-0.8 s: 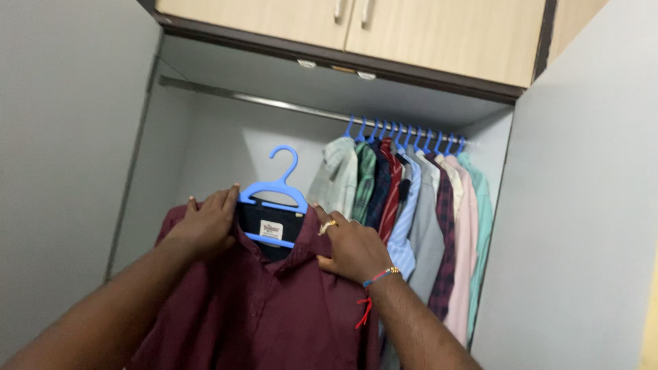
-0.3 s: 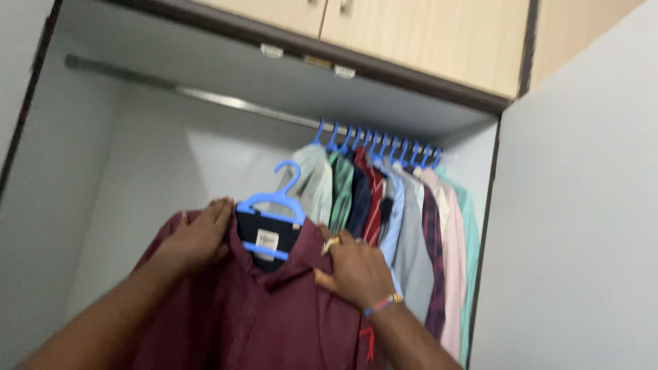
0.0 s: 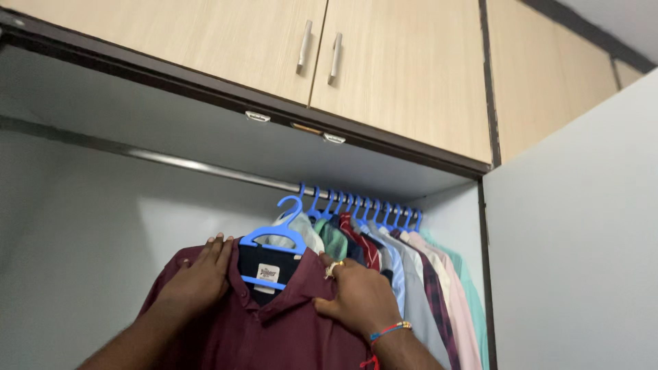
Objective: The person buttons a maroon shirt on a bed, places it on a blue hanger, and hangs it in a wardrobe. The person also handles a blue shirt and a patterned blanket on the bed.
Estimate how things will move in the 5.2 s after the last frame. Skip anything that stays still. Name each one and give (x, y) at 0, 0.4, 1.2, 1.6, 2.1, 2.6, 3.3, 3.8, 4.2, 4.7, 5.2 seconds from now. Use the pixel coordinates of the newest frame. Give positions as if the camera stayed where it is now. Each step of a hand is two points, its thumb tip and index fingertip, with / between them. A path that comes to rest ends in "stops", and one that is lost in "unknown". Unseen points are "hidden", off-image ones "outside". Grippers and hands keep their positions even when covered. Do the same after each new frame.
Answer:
maroon shirt: (257, 324) (187, 235) (192, 200) (208, 200) (212, 193) (214, 196) (210, 192) (206, 190) (205, 187) (215, 188) (234, 175)
blue plastic hanger: (278, 232) (175, 166) (174, 149) (196, 147) (200, 147) (203, 149) (200, 146) (195, 143) (190, 141) (219, 149) (241, 133)
green plaid shirt: (333, 242) (333, 242) (333, 242) (333, 242) (333, 242) (333, 242) (333, 242) (333, 242) (333, 242) (333, 242) (300, 174)
left hand: (224, 272)/(226, 239) (219, 221)/(231, 198) (215, 209)/(226, 189) (230, 208)/(237, 189) (229, 211)/(236, 188) (236, 212)/(241, 190) (233, 209)/(240, 189) (227, 214)/(232, 184) (227, 207)/(232, 183) (278, 176)/(258, 164) (265, 163)/(262, 156)
right hand: (316, 304)/(322, 256) (268, 234)/(285, 213) (244, 205)/(256, 193) (250, 202)/(261, 187) (251, 205)/(263, 192) (250, 208)/(262, 194) (248, 205)/(261, 189) (251, 205)/(266, 187) (244, 189)/(263, 185) (264, 182)/(279, 195) (302, 175)/(312, 179)

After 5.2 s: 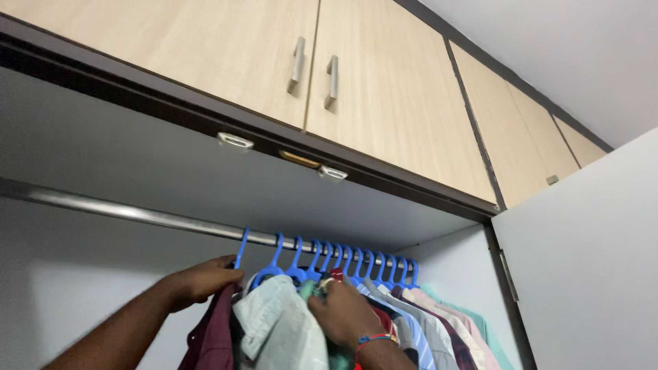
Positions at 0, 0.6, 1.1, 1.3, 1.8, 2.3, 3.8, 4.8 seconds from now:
maroon shirt: (213, 334) (325, 273) (336, 264) stops
blue plastic hanger: (239, 260) (318, 202) (320, 232) stops
pale mint shirt: (283, 329) (306, 298) (292, 296) (318, 305) stops
green plaid shirt: (311, 296) (336, 307) (320, 297) (335, 299) (352, 305) stops
navy plaid shirt: (311, 367) (311, 367) (362, 306) (353, 308) (369, 296) (373, 308) stops
red striped shirt: (337, 275) (337, 275) (337, 275) (341, 257) (351, 296) (352, 314) stops
grey and black shirt: (401, 339) (401, 339) hidden hidden hidden (362, 332) (349, 311) (340, 319)
light blue striped shirt: (416, 337) (416, 337) (416, 337) (416, 337) (416, 337) (416, 337) (416, 337) (362, 317)
left hand: (246, 275)/(236, 259) (293, 259)/(287, 235) (278, 269)/(293, 254) (292, 280)/(315, 273) (327, 273)/(324, 259) (328, 273)/(322, 268) (317, 274)/(319, 278) (335, 281)/(330, 281)
right hand: (313, 296)/(325, 299) (315, 282)/(313, 284) (321, 275)/(327, 280) (318, 281)/(324, 284) (339, 277)/(344, 276) (356, 288)/(352, 286) (376, 268)/(385, 275) (383, 291)/(391, 295)

